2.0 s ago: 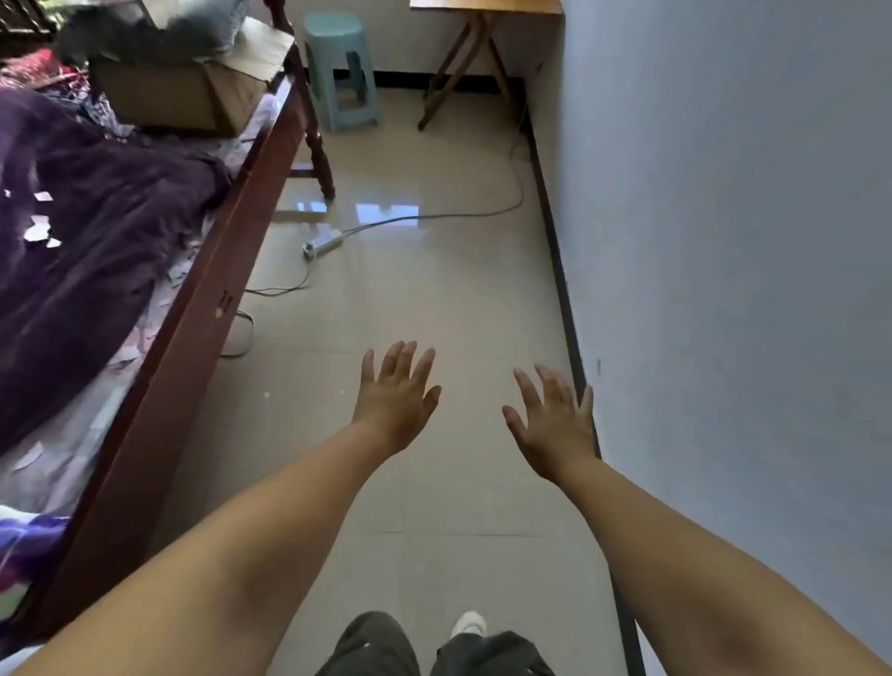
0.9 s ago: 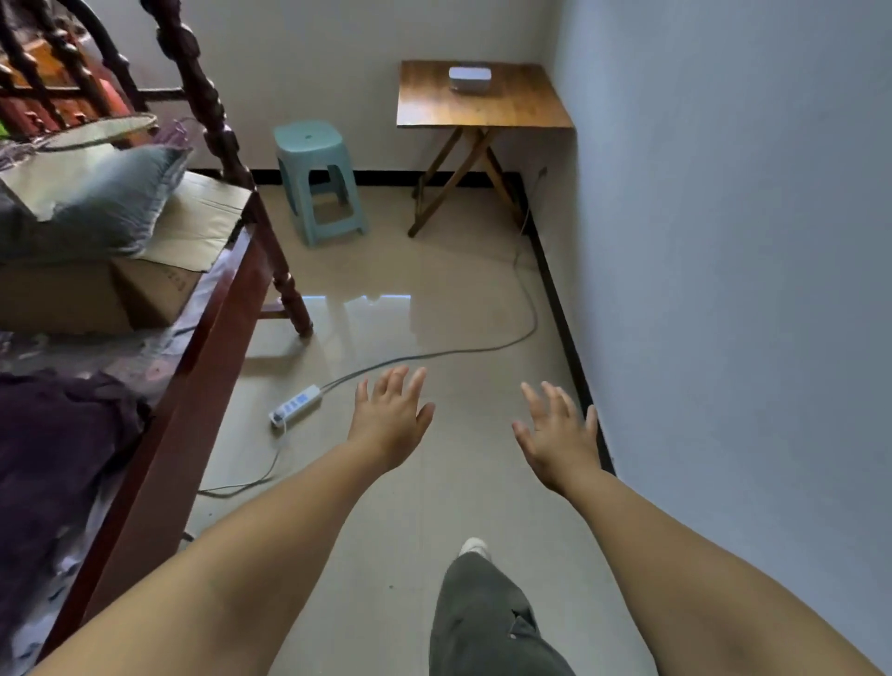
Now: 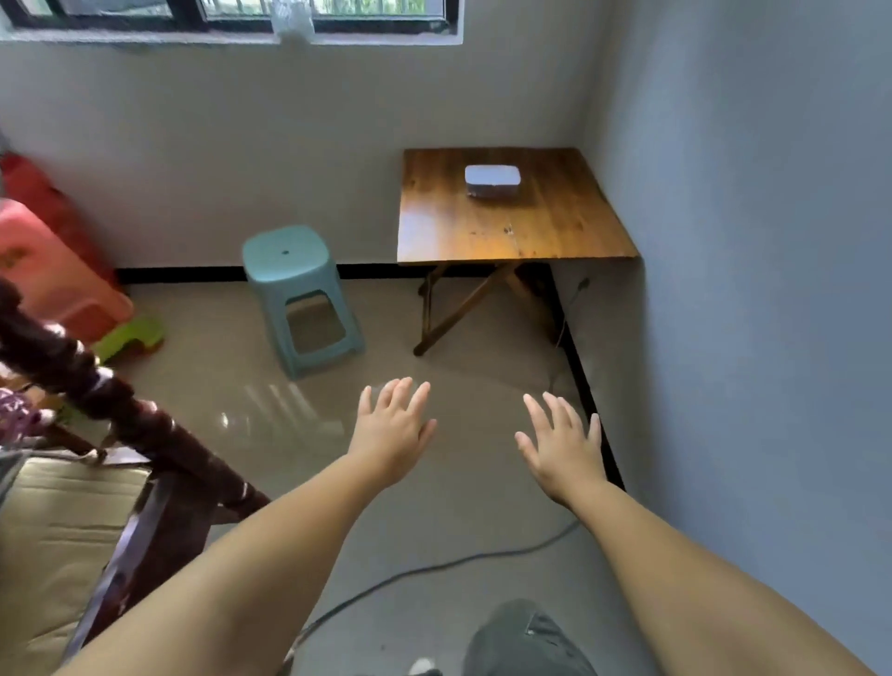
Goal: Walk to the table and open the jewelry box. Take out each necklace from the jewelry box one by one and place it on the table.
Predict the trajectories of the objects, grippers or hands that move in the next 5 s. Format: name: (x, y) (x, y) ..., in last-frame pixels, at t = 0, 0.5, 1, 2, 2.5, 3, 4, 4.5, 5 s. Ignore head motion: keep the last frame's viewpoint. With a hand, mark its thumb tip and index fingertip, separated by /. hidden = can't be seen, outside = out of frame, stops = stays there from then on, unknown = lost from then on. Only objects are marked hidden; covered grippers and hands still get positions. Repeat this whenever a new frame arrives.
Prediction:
silver necklace with pale blue pendant: hidden hidden hidden hidden (475, 179) (476, 161) (479, 117) (474, 144) (445, 172)
left hand: (430, 415)/(422, 377) (461, 258)/(451, 241) (461, 198)/(454, 190) (468, 178)/(467, 180) (468, 187)/(464, 181) (468, 187)/(465, 183) (483, 149)/(484, 155) (458, 195)/(462, 199) (448, 226)/(453, 229)
right hand: (520, 429)/(531, 393) (528, 267)/(532, 249) (507, 200)/(513, 192) (504, 159)/(502, 156) (509, 161)/(514, 157) (476, 184)/(471, 184) (483, 128)/(478, 125) (491, 164)/(486, 158) (449, 196)/(444, 195)

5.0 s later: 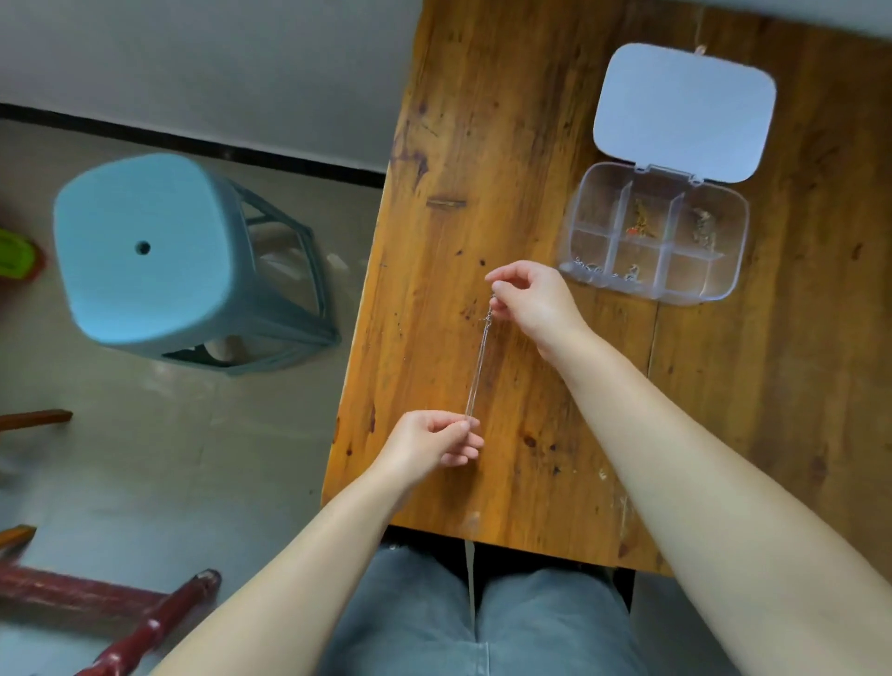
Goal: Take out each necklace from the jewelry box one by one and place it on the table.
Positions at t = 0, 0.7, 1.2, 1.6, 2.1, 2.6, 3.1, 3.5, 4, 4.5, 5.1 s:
silver necklace with pale blue pendant: (479, 362) (553, 376) stops
gold necklace with red pendant: (638, 223) (638, 223) (638, 223) (661, 218) (710, 206) (577, 370) (544, 376) (541, 413) stops
thin necklace with white star pendant: (704, 227) (704, 227) (704, 227) (704, 227) (704, 227) (704, 227) (704, 227) (704, 227) hidden hidden (783, 228)
left hand: (466, 420)/(479, 424) (531, 359)/(505, 356) (603, 268)/(593, 269) (603, 268)/(595, 268) (673, 263)/(678, 240) (566, 311)/(561, 332) (540, 318)/(545, 321) (583, 313)/(578, 309) (653, 285)/(646, 284) (652, 285)/(645, 280) (715, 251)/(718, 200)
right hand: (502, 284)/(486, 281) (652, 214)/(630, 218) (628, 234)/(629, 225) (617, 232)/(620, 215) (687, 213)/(684, 210) (566, 421)/(570, 410) (522, 432)/(524, 412) (547, 424)/(537, 413) (722, 239)/(700, 223) (676, 250)/(672, 245) (786, 221)/(797, 216)

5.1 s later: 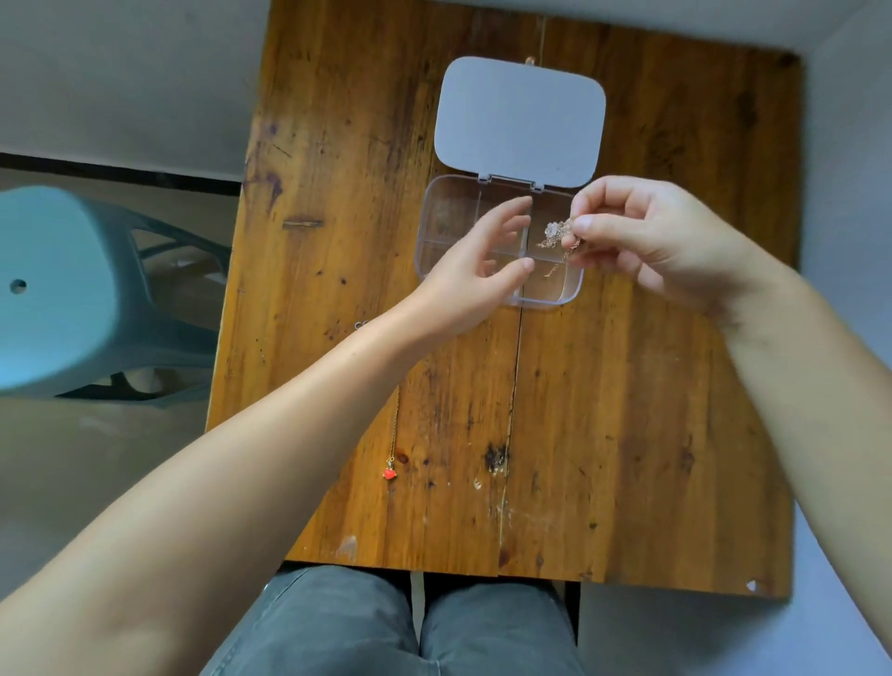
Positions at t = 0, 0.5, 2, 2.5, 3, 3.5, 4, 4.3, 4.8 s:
thin necklace with white star pendant: (557, 237) (491, 351) (496, 397) (491, 387) (474, 402) (460, 426) stops
silver necklace with round white pendant: (440, 278) (440, 278) (440, 278) (440, 278) (440, 278) (440, 278) (440, 278) (446, 274) (459, 267)
left hand: (528, 259)/(531, 208) (482, 345)/(479, 355) (497, 401)/(490, 407) (488, 388)/(482, 393) (469, 362)/(456, 369) (474, 359)/(465, 354) (419, 281)/(419, 253) (423, 274)/(417, 256) (441, 271)/(455, 256)
right hand: (567, 229)/(567, 224) (499, 337)/(491, 342) (492, 385)/(491, 399) (490, 382)/(488, 376) (481, 426)/(479, 424) (452, 470)/(460, 466) (459, 251)/(440, 241) (431, 276)/(428, 285) (465, 246)/(450, 245)

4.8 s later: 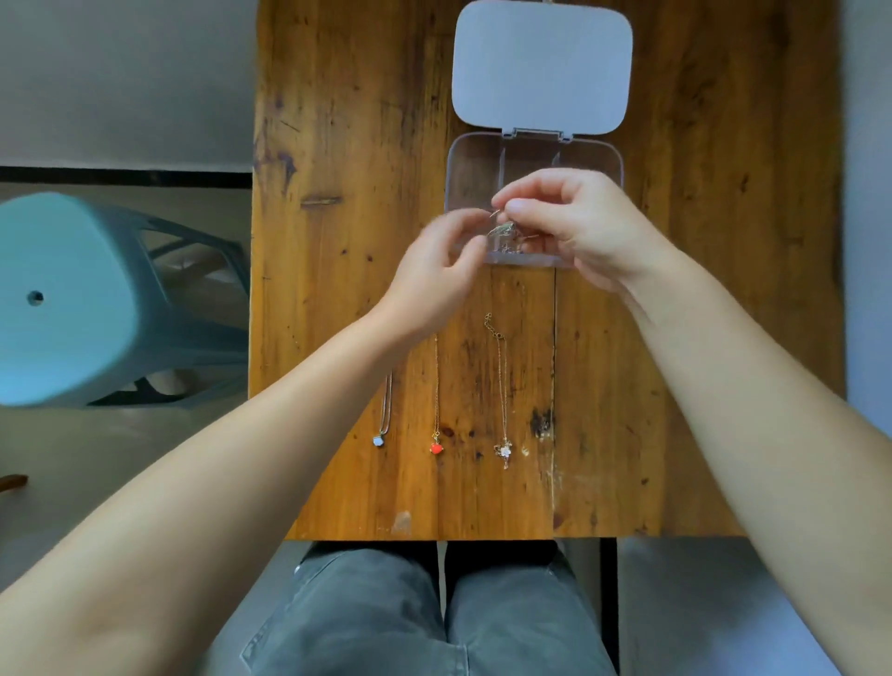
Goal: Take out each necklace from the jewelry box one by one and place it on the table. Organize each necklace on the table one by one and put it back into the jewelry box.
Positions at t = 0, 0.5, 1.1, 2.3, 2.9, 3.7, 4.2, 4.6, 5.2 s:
silver necklace with pale blue pendant: (386, 397) (386, 397) (386, 397) (386, 397) (386, 397) (386, 397) (386, 397) (382, 390) (504, 183)
silver necklace with round white pendant: (502, 227) (599, 315) (590, 393) stops
fine silver necklace with sparkly pendant: (520, 245) (520, 245) (520, 245) hidden (689, 364) (663, 377) stops
left hand: (479, 235)/(490, 218) (563, 279)/(557, 313) (592, 328)/(582, 321) (479, 249)/(485, 220) (666, 308)/(642, 342) (603, 317)/(597, 305) (373, 414)/(356, 407) (382, 425)/(377, 426) (477, 168)/(475, 171)
right hand: (506, 205)/(491, 205) (637, 344)/(627, 330) (569, 441)/(575, 436) (528, 232)/(503, 207) (695, 385)/(688, 388) (645, 410)/(637, 416) (408, 326)/(392, 299) (397, 332)/(402, 332) (529, 158)/(524, 151)

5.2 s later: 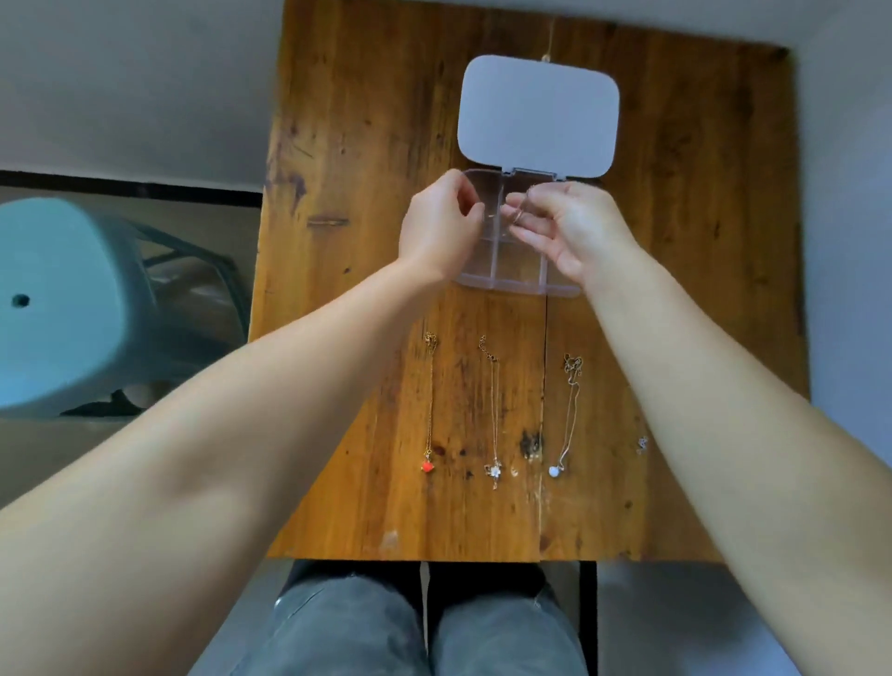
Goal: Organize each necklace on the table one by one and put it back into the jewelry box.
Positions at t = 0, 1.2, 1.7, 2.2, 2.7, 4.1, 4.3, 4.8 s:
silver necklace with pale blue pendant: (505, 216) (471, 219) stops
gold necklace with red pendant: (431, 400) (439, 399) (531, 202) (523, 228) stops
silver necklace with round white pendant: (570, 414) (570, 414) (570, 414) (570, 414) (571, 412) (475, 265) stops
fine silver necklace with sparkly pendant: (643, 443) (643, 443) (643, 443) (643, 443) (643, 443) (643, 443) (645, 421) (649, 369)
left hand: (479, 201)/(477, 204) (437, 450)/(432, 451) (523, 200)/(520, 201) (550, 298)/(546, 293) (543, 459)/(546, 439) (635, 455)/(626, 433) (636, 460)/(644, 432) (611, 381)/(609, 381)
right hand: (527, 195)/(523, 189) (434, 343)/(437, 343) (554, 185)/(553, 186) (588, 281)/(574, 282) (575, 363)/(569, 367) (641, 381)/(644, 376) (620, 374)/(628, 369) (686, 326)/(678, 334)

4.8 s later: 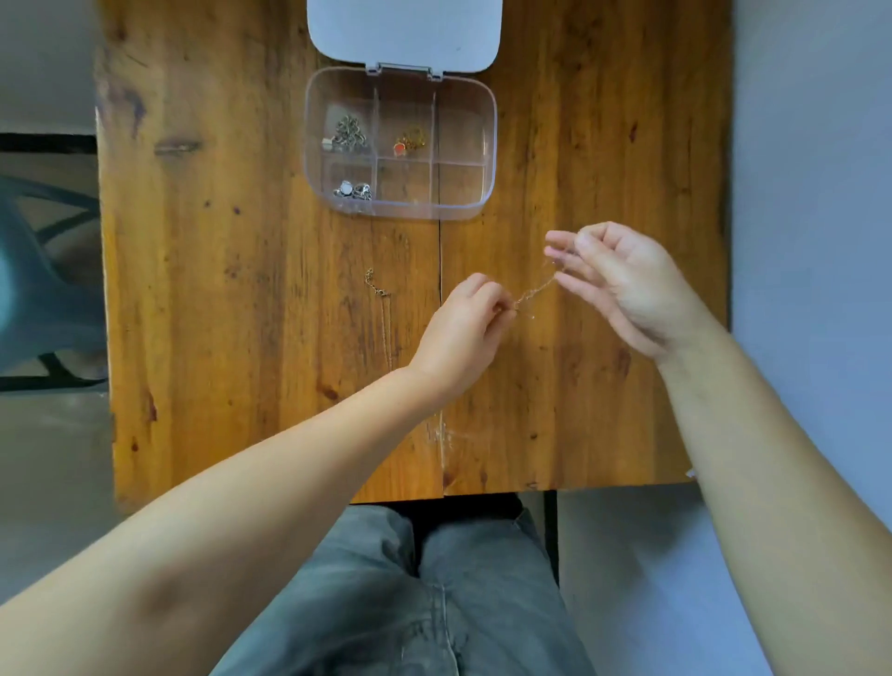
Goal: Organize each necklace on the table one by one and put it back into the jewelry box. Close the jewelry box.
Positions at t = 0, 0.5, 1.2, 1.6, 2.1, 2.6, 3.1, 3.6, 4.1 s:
thin necklace with white star pendant: (385, 328) (385, 328) (385, 328) (382, 361) (561, 316) (659, 331) (641, 354) stops
fine silver necklace with sparkly pendant: (535, 291) (406, 128) (400, 196) stops
left hand: (505, 308)/(503, 308) (372, 159)/(378, 164) (368, 307)/(375, 268) (373, 298)/(370, 298) (540, 224)/(548, 232) (653, 247)/(655, 259) (622, 205)/(634, 198) (290, 14)/(262, 9) (286, 41)/(304, 56)
right hand: (570, 238)/(560, 247) (438, 70)/(421, 73) (411, 405)/(416, 391) (389, 406)/(395, 395) (560, 362)/(556, 354) (636, 369)/(631, 365) (691, 342)/(682, 331) (507, 35)/(515, 25) (514, 82)/(497, 65)

